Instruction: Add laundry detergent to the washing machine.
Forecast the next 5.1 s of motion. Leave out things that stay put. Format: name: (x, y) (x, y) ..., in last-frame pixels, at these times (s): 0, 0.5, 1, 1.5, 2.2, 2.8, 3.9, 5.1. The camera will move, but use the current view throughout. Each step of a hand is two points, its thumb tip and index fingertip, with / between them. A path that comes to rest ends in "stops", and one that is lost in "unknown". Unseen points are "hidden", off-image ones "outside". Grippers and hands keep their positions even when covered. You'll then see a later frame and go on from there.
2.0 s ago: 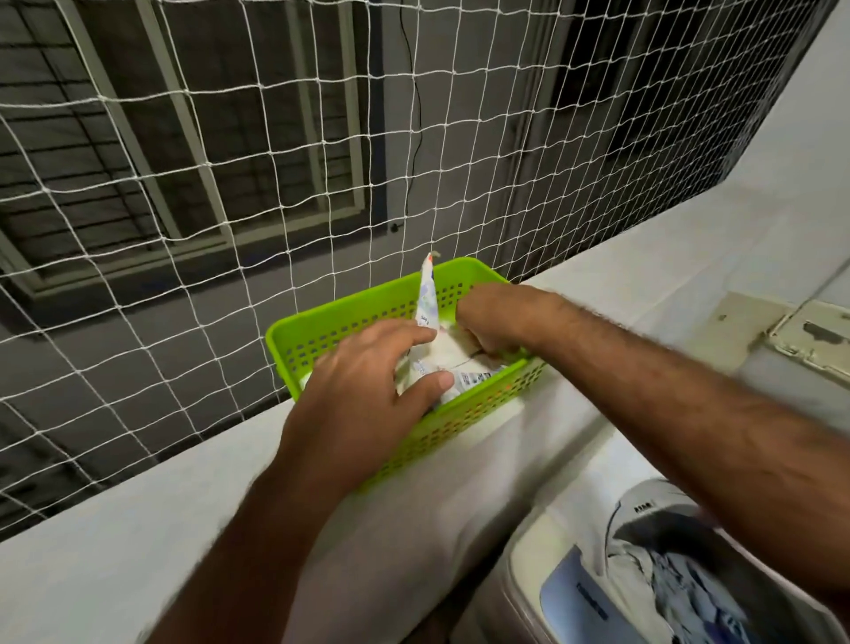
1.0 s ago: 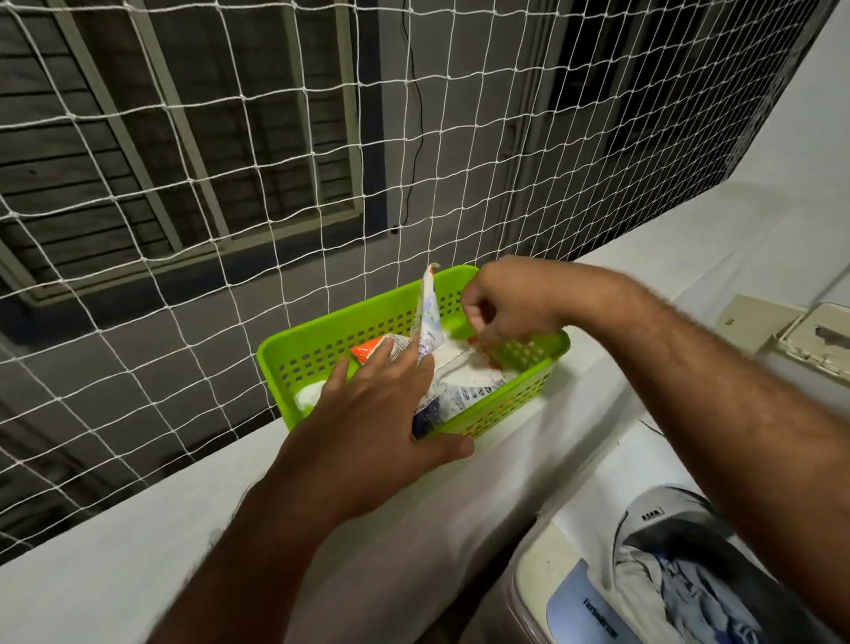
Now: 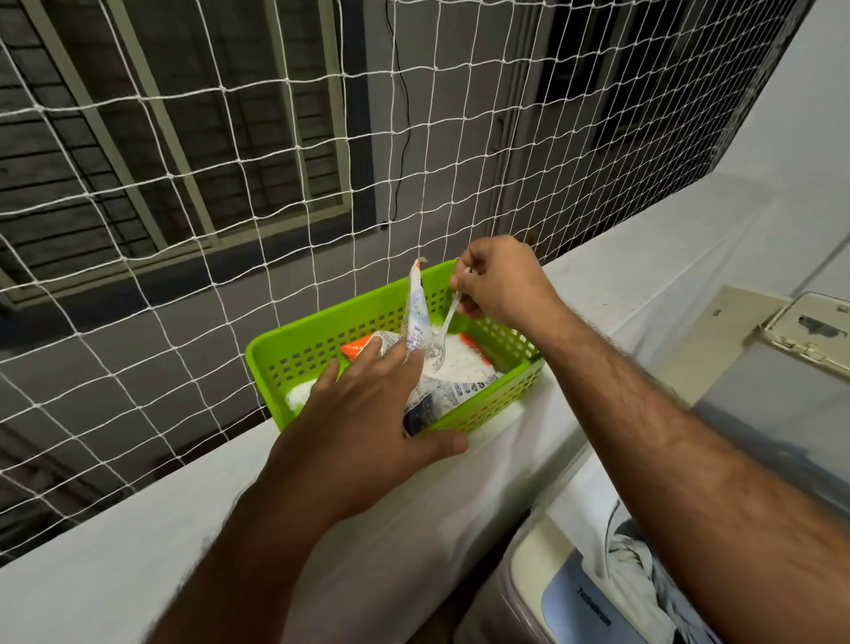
metal spoon: (449, 319) (436, 339) (485, 310) (658, 312) (849, 553) (849, 561) (654, 318) (440, 344)
left hand: (470, 436)/(429, 332) (469, 435)/(427, 334) (481, 441)/(431, 313) (727, 427)/(637, 303) (780, 602)/(752, 518) (754, 608)/(710, 530) (700, 449)/(645, 320) (452, 420)/(410, 308)
right hand: (462, 279)/(460, 288) (441, 314)/(440, 319) (519, 266)/(525, 269) (718, 277)/(721, 281) outside outside (734, 301)/(736, 307) (441, 308)/(440, 316)

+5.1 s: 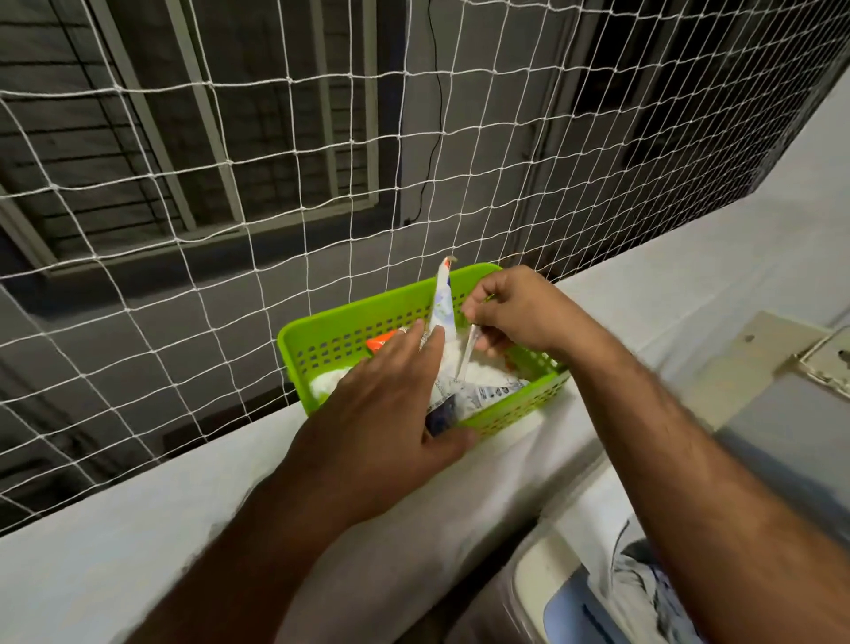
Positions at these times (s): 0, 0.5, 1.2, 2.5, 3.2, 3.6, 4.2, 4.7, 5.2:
metal spoon: (467, 348) (494, 325) (668, 330) outside (848, 594) outside (768, 405) (521, 313) (469, 350)
left hand: (482, 427)/(447, 310) (483, 423)/(440, 306) (729, 445)/(666, 296) (808, 618)/(785, 545) (785, 625)/(767, 552) (797, 617)/(773, 540) (808, 529)/(756, 418) (537, 434)/(469, 289) (491, 450)/(443, 312)
right hand: (471, 311)/(471, 320) (522, 272)/(520, 280) (743, 291)/(742, 296) outside outside outside outside (563, 262)/(562, 263) (476, 307)/(474, 314)

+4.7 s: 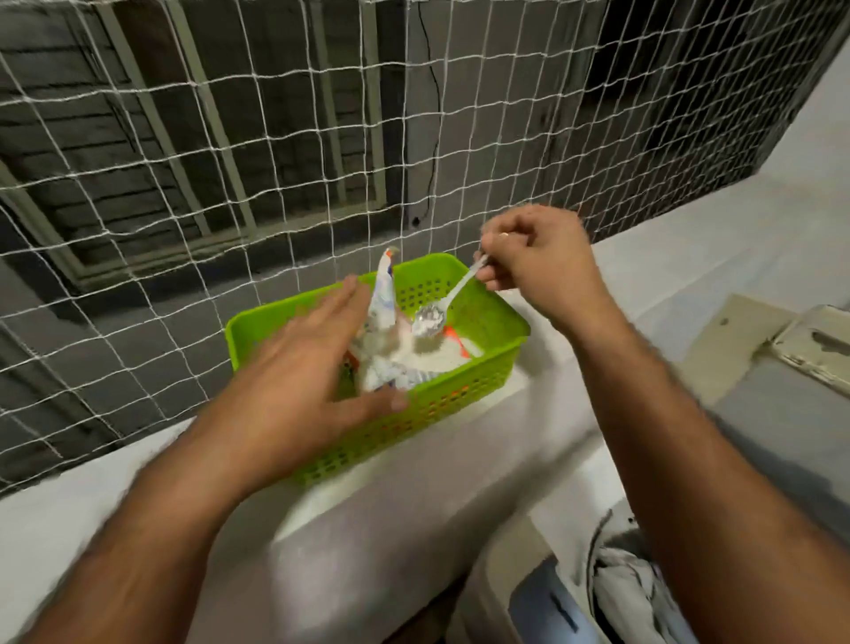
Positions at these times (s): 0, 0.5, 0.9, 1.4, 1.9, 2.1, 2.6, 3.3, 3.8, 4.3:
metal spoon: (450, 296) (414, 335) (406, 336) (453, 297) (631, 327) (749, 394) outside (823, 584) (825, 574) (837, 533)
left hand: (424, 401)/(376, 270) (388, 419)/(365, 295) (377, 416)/(363, 292) (406, 410)/(380, 282) (637, 436)/(588, 294) (755, 484)/(701, 350) (806, 605)/(778, 507) (758, 590)/(742, 523) (753, 601)/(740, 532) (748, 577)/(713, 480)
right hand: (491, 245)/(483, 246) (422, 293)/(415, 300) (412, 299)/(407, 306) (489, 245)/(487, 250) (708, 285)/(703, 289) (842, 370)/(837, 379) outside outside outside/(847, 575) outside

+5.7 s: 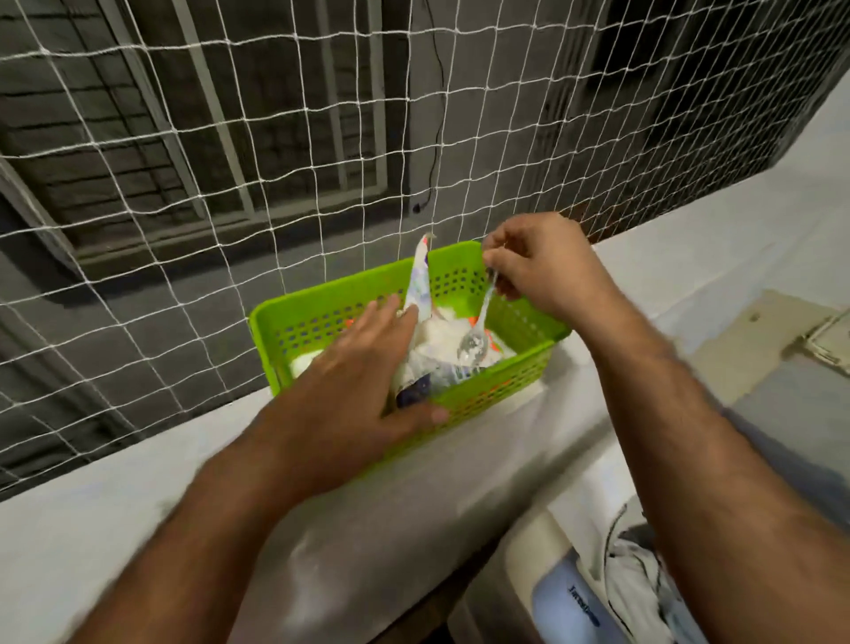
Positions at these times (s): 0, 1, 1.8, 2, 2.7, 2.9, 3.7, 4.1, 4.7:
metal spoon: (482, 317) (459, 317) (637, 315) (766, 375) outside outside outside outside outside
left hand: (455, 413)/(422, 292) (450, 409)/(419, 289) (633, 438)/(584, 289) (770, 490)/(721, 343) outside outside (802, 583)/(771, 535) (786, 590)/(771, 538) (764, 586)/(749, 519)
right hand: (487, 252)/(483, 262) (482, 259)/(482, 267) (722, 270)/(713, 276) outside outside outside outside outside outside

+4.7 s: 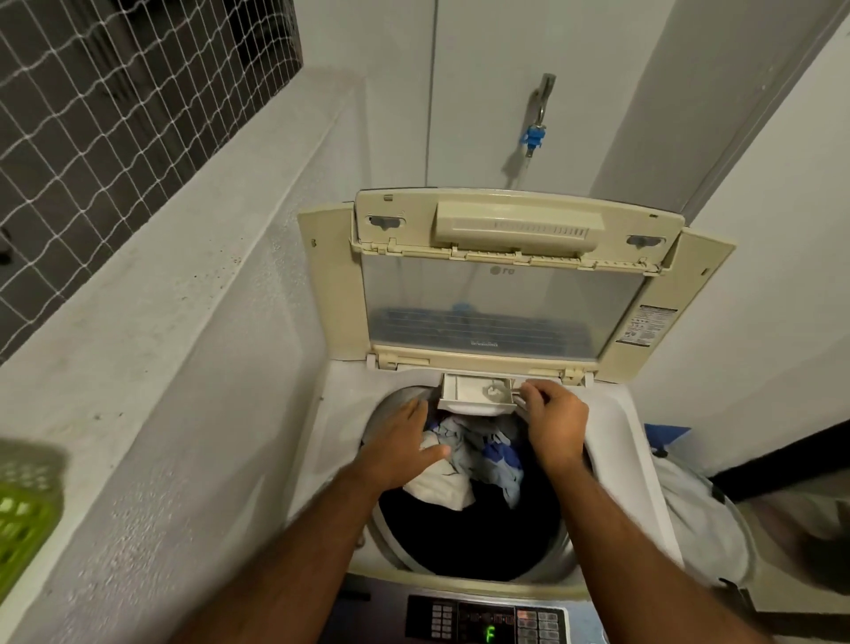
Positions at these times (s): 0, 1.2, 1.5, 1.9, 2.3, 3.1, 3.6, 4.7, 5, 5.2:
metal spoon: (505, 392) (68, 422) outside outside outside outside hidden hidden hidden hidden
left hand: (448, 442)/(423, 395) outside outside outside unknown
right hand: (528, 386)/(523, 386) (158, 324)/(160, 343) outside outside outside (398, 445)/(381, 385) (537, 426)/(509, 426) (507, 399)/(495, 406) (504, 391)/(496, 400) (508, 379)/(495, 390)

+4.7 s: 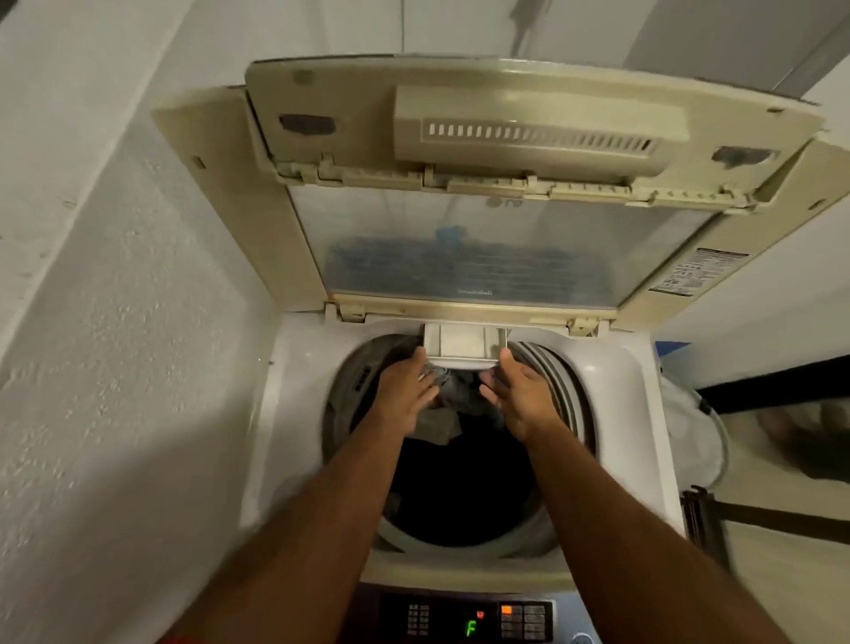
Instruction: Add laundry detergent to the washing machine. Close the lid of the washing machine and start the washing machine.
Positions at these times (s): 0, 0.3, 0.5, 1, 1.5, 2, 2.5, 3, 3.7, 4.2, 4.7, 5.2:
washing machine lid: (485, 206) (485, 206) (485, 206) (485, 206) (485, 206) (485, 206) (485, 206) (485, 206) (490, 203) (491, 231) (492, 329) (466, 381)
left hand: (426, 351)/(435, 359) (425, 340)/(433, 344) (426, 328)/(437, 339) (380, 301)/(431, 316) (384, 291)/(431, 312) (382, 302)/(427, 331) (450, 360)/(466, 379) (475, 259)/(538, 296) (515, 99)/(476, 53) (527, 167)/(449, 189) (537, 555)/(426, 481) (466, 600)/(434, 588)
right hand: (501, 355)/(487, 362) (498, 345)/(488, 356) (504, 331)/(487, 343) (564, 316)/(492, 325) (566, 308)/(492, 314) (559, 313)/(488, 321) (493, 341)/(469, 371) (489, 348)/(492, 283) (599, 91)/(604, 83) (557, 160)/(597, 204) (515, 473)/(577, 466) (504, 578)/(511, 574)

